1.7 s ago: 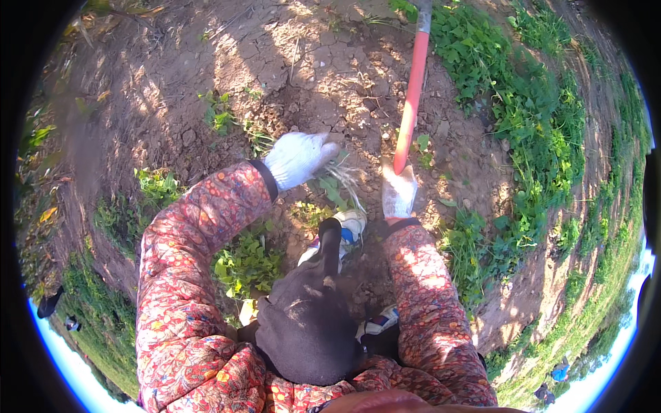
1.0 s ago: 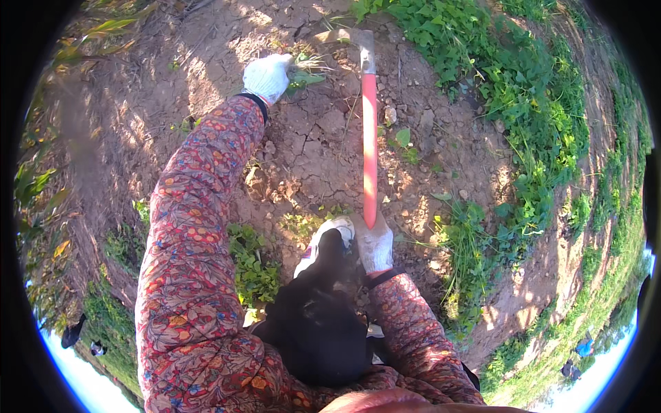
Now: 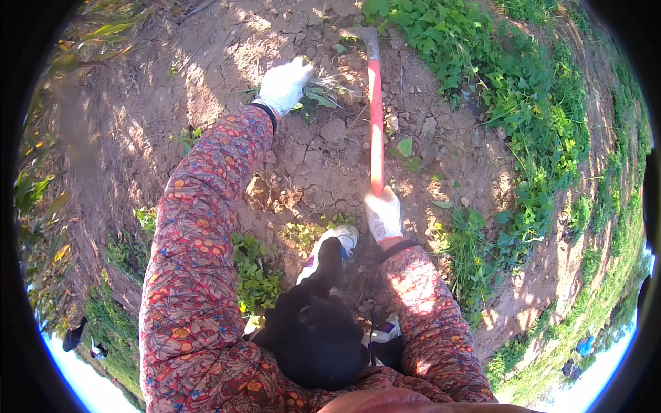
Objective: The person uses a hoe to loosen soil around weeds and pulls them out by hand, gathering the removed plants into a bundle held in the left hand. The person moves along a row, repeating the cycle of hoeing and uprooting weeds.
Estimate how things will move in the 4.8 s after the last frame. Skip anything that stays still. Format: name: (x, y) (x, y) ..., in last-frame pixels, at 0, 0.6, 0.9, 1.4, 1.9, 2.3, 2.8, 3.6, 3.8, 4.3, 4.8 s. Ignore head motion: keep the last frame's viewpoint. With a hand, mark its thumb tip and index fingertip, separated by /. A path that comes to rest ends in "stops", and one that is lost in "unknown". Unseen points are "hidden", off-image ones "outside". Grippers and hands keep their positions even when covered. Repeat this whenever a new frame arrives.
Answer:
red-handled hoe: (376, 105) (488, 197) (500, 248) (509, 277) (536, 412) hidden (470, 330) (481, 317) (471, 306) (464, 335) (470, 319)
bundle of pulled weeds: (315, 89) (345, 60) (333, 66) (277, 166) (394, 246) (419, 392) (467, 271) (472, 275) (463, 285) (426, 229) (406, 227)
left hand: (299, 82)/(308, 73) (326, 46)/(340, 28) (324, 50)/(325, 42) (271, 163)/(268, 149) (372, 261)/(382, 206) outside (496, 277)/(504, 248) (487, 286)/(482, 251) (491, 292)/(483, 260) (458, 217)/(439, 185) (404, 225)/(418, 209)
right hand: (363, 191)/(371, 198) (414, 287)/(413, 294) (424, 315)/(422, 318) (416, 336)/(412, 343) (413, 409)/(413, 408) outside (425, 378)/(424, 373) (440, 349)/(437, 345) (434, 340)/(432, 336) (415, 354)/(418, 352) (387, 358)/(392, 357)

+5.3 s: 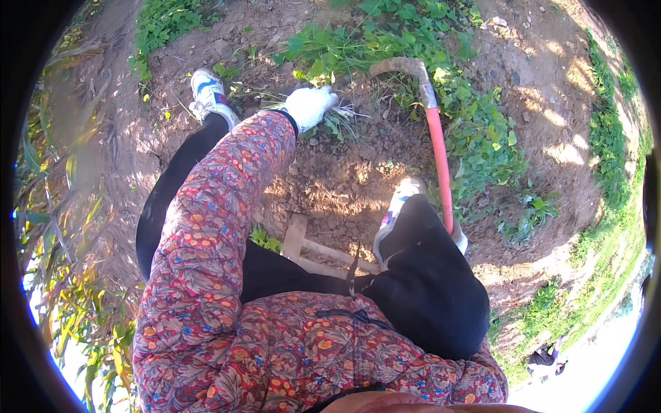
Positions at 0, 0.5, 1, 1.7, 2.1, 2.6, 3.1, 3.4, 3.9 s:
red-handled hoe: (438, 139) (460, 90) (462, 103) (444, 115) (443, 109) (449, 128) (437, 97) (436, 99) (430, 100)
bundle of pulled weeds: (333, 117) (291, 87) (352, 85) (321, 80) (337, 76) (317, 112) (303, 98) (347, 96) (339, 86)
left hand: (322, 106)/(332, 100) (279, 76)/(278, 72) (348, 73)/(351, 68) (326, 53)/(325, 52) (333, 55)/(330, 54) (320, 94)/(321, 86) (307, 84)/(306, 78) (355, 67)/(350, 61) (350, 65)/(344, 58)
right hand: (437, 224)/(448, 223) (435, 172)/(433, 182) (433, 190)/(432, 195) (430, 204)/(430, 204) (426, 195)/(425, 200) (433, 214)/(437, 214) (428, 175)/(432, 184) (428, 179)/(431, 191) (426, 184)/(428, 194)

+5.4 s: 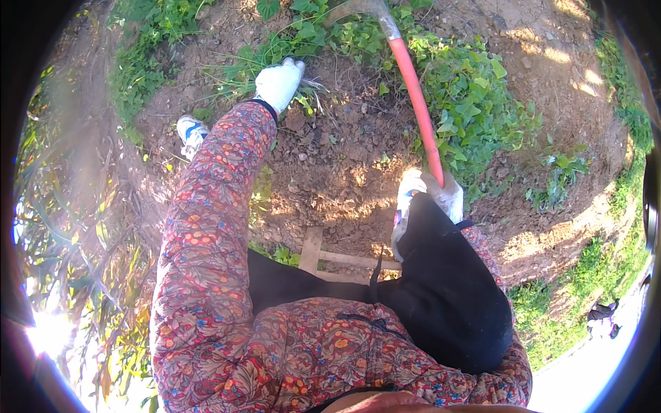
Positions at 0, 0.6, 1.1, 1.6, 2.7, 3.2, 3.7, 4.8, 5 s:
red-handled hoe: (411, 80) (408, 84) (416, 82) (420, 80) (425, 94) (421, 82) (422, 83) (372, 96) (365, 80)
bundle of pulled weeds: (303, 95) (313, 96) (322, 179) (320, 111) (326, 186) (319, 99) (329, 124) (301, 128) (296, 119)
left hand: (293, 72)/(295, 66) (306, 75)/(303, 74) (302, 181)/(314, 164) (319, 82)/(313, 76) (317, 169)/(335, 158) (303, 86)/(299, 81) (318, 104)/(327, 90) (283, 116)/(297, 103) (281, 96)/(288, 83)
right hand: (424, 175)/(431, 179) (424, 178)/(430, 181) (427, 181)/(436, 185) (428, 182)/(438, 188) (429, 182)/(438, 188) (427, 183)/(437, 191) (426, 184)/(436, 191) (432, 177)/(446, 171) (421, 159)/(435, 152)

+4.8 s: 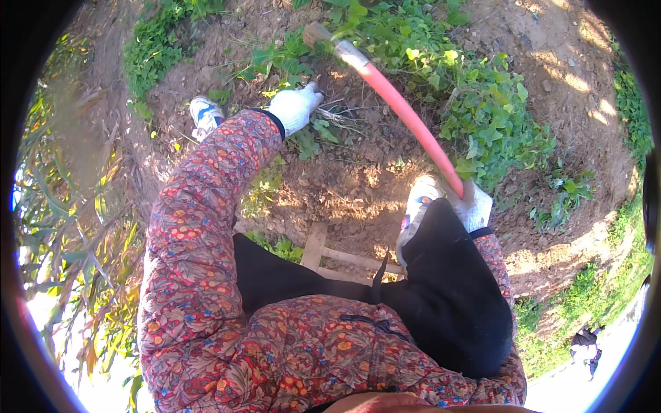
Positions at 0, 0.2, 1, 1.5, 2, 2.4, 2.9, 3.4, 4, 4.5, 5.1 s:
red-handled hoe: (395, 99) (389, 82) (441, 84) (434, 79) (369, 70) (411, 61) (416, 71) (447, 85) (472, 203) (555, 221) (599, 132)
bundle of pulled weeds: (318, 122) (315, 112) (315, 80) (316, 81) (331, 139) (316, 99) (343, 134) (349, 194) (298, 281) (276, 324) (339, 157)
left hand: (302, 108)/(317, 97) (302, 88)/(310, 75) (302, 53)/(301, 51) (306, 58)/(304, 55) (326, 126)/(328, 121) (303, 77)/(306, 62) (332, 120)/(334, 117) (328, 175)/(360, 167) (289, 272)/(309, 260) (244, 321)/(258, 320) (306, 145)/(307, 79)
right hand: (444, 186)/(458, 182) (436, 167)/(449, 162) (436, 176)/(444, 176) (436, 179)/(447, 181) (418, 160)/(439, 169) (427, 167)/(440, 177) (431, 173)/(439, 175) (444, 188)/(450, 189) (449, 267)/(446, 277) (479, 265)/(480, 261) (557, 143)/(544, 149)

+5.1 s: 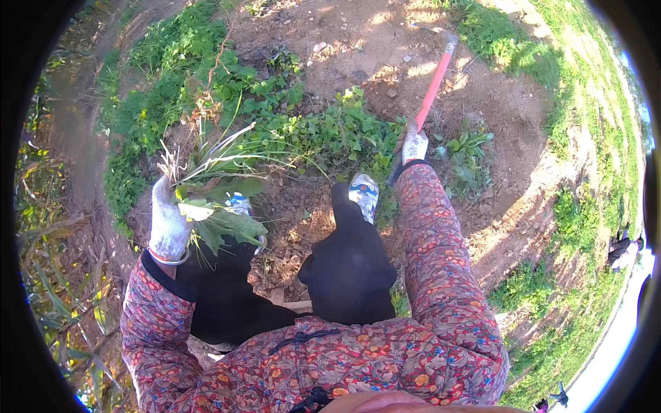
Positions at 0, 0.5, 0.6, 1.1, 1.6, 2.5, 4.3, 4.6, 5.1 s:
red-handled hoe: (436, 83) (419, 85) (438, 65) (391, 90) (394, 112) (468, 93) (464, 85) (395, 112) (390, 68)
bundle of pulled weeds: (212, 191) (229, 120) (227, 123) (229, 147) (227, 141) (241, 138) (257, 143) (252, 143) (251, 142)
left hand: (195, 187)/(191, 164) (222, 124)/(222, 109) (218, 126)/(218, 112) (221, 144)/(220, 132) (217, 146)/(216, 134) (231, 142)/(229, 128) (239, 147)/(237, 134) (245, 145)/(244, 131) (244, 145)/(243, 132)
right hand: (409, 122)/(405, 134) (403, 142)/(403, 152) (410, 102)/(407, 113) (384, 143)/(388, 149) (386, 163)/(388, 170) (429, 121)/(427, 131) (413, 114)/(409, 124) (386, 159)/(385, 164) (376, 104)/(378, 115)

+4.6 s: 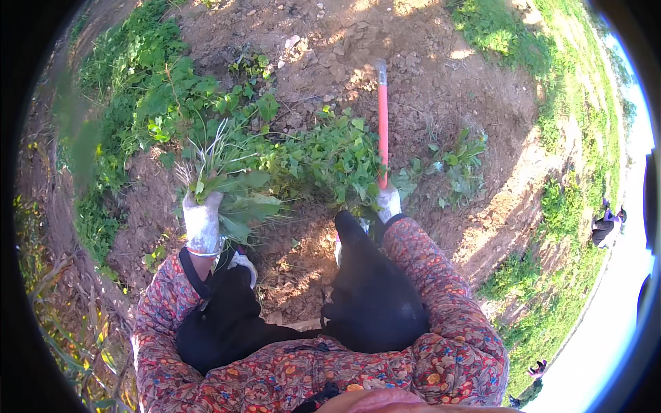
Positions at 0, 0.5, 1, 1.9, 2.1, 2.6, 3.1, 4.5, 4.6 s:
red-handled hoe: (383, 119) (378, 69) (407, 38) (319, 72) (339, 95) (500, 205) (448, 312) (540, 229) (521, 214)
bundle of pulled weeds: (225, 188) (224, 187) (228, 186) (210, 194) (218, 199) (182, 169) (415, 243) (336, 192) (321, 160)
left hand: (218, 193)/(213, 173) (217, 194)/(213, 175) (220, 195)/(213, 174) (204, 201)/(198, 181) (207, 202)/(204, 184) (161, 187)/(159, 156) (465, 242)/(453, 184) (337, 177)/(332, 161) (319, 147)/(318, 143)
right hand: (375, 173)/(374, 178) (363, 112)/(364, 123) (367, 86)/(366, 97) (325, 125)/(336, 129) (337, 156)/(345, 164) (442, 255)/(446, 252) (437, 328)/(422, 318) (514, 234)/(502, 232) (497, 221)/(486, 222)

